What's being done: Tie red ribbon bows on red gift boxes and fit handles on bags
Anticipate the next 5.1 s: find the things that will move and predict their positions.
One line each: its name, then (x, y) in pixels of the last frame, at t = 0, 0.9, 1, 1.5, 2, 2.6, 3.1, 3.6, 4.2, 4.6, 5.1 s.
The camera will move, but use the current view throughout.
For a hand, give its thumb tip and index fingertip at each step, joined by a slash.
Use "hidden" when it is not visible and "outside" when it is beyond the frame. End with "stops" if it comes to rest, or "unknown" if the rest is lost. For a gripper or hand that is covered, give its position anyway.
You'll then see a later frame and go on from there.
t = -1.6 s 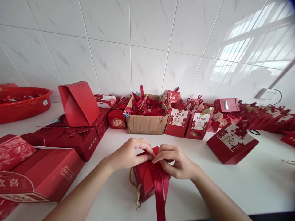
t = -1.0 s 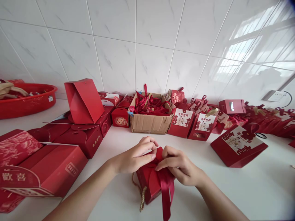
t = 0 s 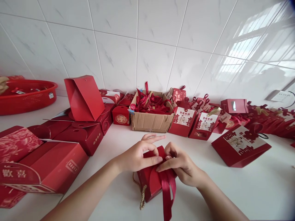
small red gift box with rope handle: (153, 178) (155, 178) (155, 177) (157, 177) (158, 177) (159, 177) (158, 177) (157, 177) (158, 178) stops
red satin bow ribbon: (165, 173) (165, 163) (165, 163) (167, 160) (166, 159) (167, 159) (166, 159) (166, 161) (166, 162) stops
left hand: (162, 161)/(156, 165) (162, 155)/(152, 159) (164, 154)/(153, 158) (165, 156)/(152, 160) (166, 156)/(153, 159) (166, 157)/(155, 160) (166, 157)/(155, 160) (166, 157)/(156, 160) (166, 157)/(155, 160) (166, 159)/(153, 160) (168, 161)/(153, 162)
right hand: (168, 161)/(157, 173) (171, 155)/(171, 156) (170, 155)/(171, 156) (173, 148)/(176, 149) (178, 145)/(174, 145) (173, 156)/(167, 148) (171, 160)/(170, 153) (174, 166)/(173, 160) (170, 162)/(175, 167) (172, 165)/(177, 168) (170, 159)/(179, 167)

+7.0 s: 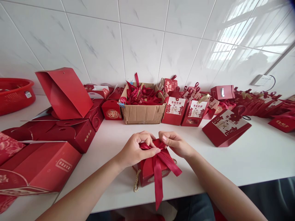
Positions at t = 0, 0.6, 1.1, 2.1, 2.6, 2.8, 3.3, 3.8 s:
left hand: (158, 151)/(143, 149) (158, 151)/(142, 149) (159, 149)/(144, 148) (149, 130)/(144, 149) (152, 139)/(150, 151) (152, 140)/(151, 150) (150, 140)/(149, 150) (143, 126)/(148, 132)
right hand: (162, 138)/(168, 147) (162, 136)/(174, 145) (163, 136)/(174, 144) (167, 129)/(161, 133) (158, 149)/(158, 147) (155, 153)/(155, 152) (154, 153)/(155, 154) (169, 146)/(156, 129)

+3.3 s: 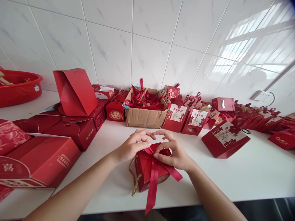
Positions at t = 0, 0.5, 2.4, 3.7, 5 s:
small red gift box with rope handle: (151, 168) (150, 166) (211, 129) (208, 132) (208, 132)
red satin bow ribbon: (154, 155) (153, 153) (215, 123) (211, 125) (211, 125)
left hand: (151, 143)/(149, 153) (145, 130)/(149, 136) (145, 128)/(148, 136) (144, 131)/(146, 136) unknown
right hand: (154, 157)/(155, 158) (169, 151)/(158, 133) (201, 134)/(216, 132) (205, 132)/(225, 129) (151, 122)/(152, 116)

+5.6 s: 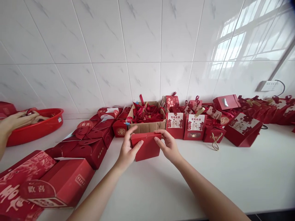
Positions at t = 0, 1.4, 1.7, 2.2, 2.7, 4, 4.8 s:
plain red triangular gift bag: (147, 146) (144, 150) (144, 149) (136, 139) stops
gold ribbon handle strip: hidden hidden (158, 126) (153, 122) (136, 132) (136, 135) (142, 134)
left hand: (142, 140)/(136, 129) (138, 142)/(139, 144) (139, 140)/(140, 142) (137, 117)/(134, 117) (135, 124)/(130, 126) (132, 121)/(136, 123) (131, 122)/(134, 124)
right hand: (156, 138)/(155, 131) (146, 115)/(147, 113) (148, 107)/(147, 106) (153, 106)/(146, 99) (142, 123)/(123, 111) (138, 126)/(131, 118) (148, 131)/(142, 135)

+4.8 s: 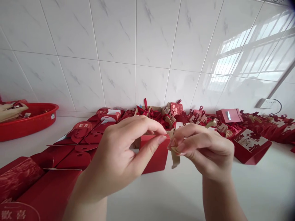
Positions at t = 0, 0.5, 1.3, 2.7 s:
plain red triangular gift bag: (155, 156) (155, 156) (153, 156) (157, 144)
gold ribbon handle strip: (175, 153) (172, 144) (171, 139) (165, 137)
left hand: (159, 135)/(163, 138) (152, 146)/(155, 123) (151, 142)/(149, 138) (160, 121)/(158, 124)
right hand: (180, 149)/(179, 157) (170, 150)/(169, 154) (163, 147)/(162, 148) (165, 124)/(166, 122)

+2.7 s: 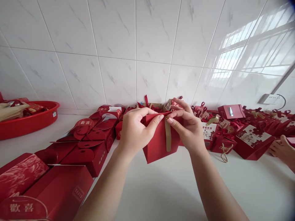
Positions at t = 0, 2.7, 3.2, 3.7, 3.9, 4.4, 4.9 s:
plain red triangular gift bag: (160, 138) hidden (232, 194) (186, 199) (184, 192) (183, 186) (186, 191)
gold ribbon handle strip: (168, 133) hidden (222, 164) (181, 177) (178, 175) (177, 173) (176, 173)
cardboard box of red ribbons: (151, 110) (152, 123) (152, 122) (152, 123) (154, 121) (151, 122) (151, 122)
left hand: (162, 116)/(160, 119) (147, 155)/(152, 152) (148, 157)/(154, 153) (143, 164)/(153, 159) (145, 148)/(145, 155) (150, 111)/(146, 109) (145, 92)/(143, 95)

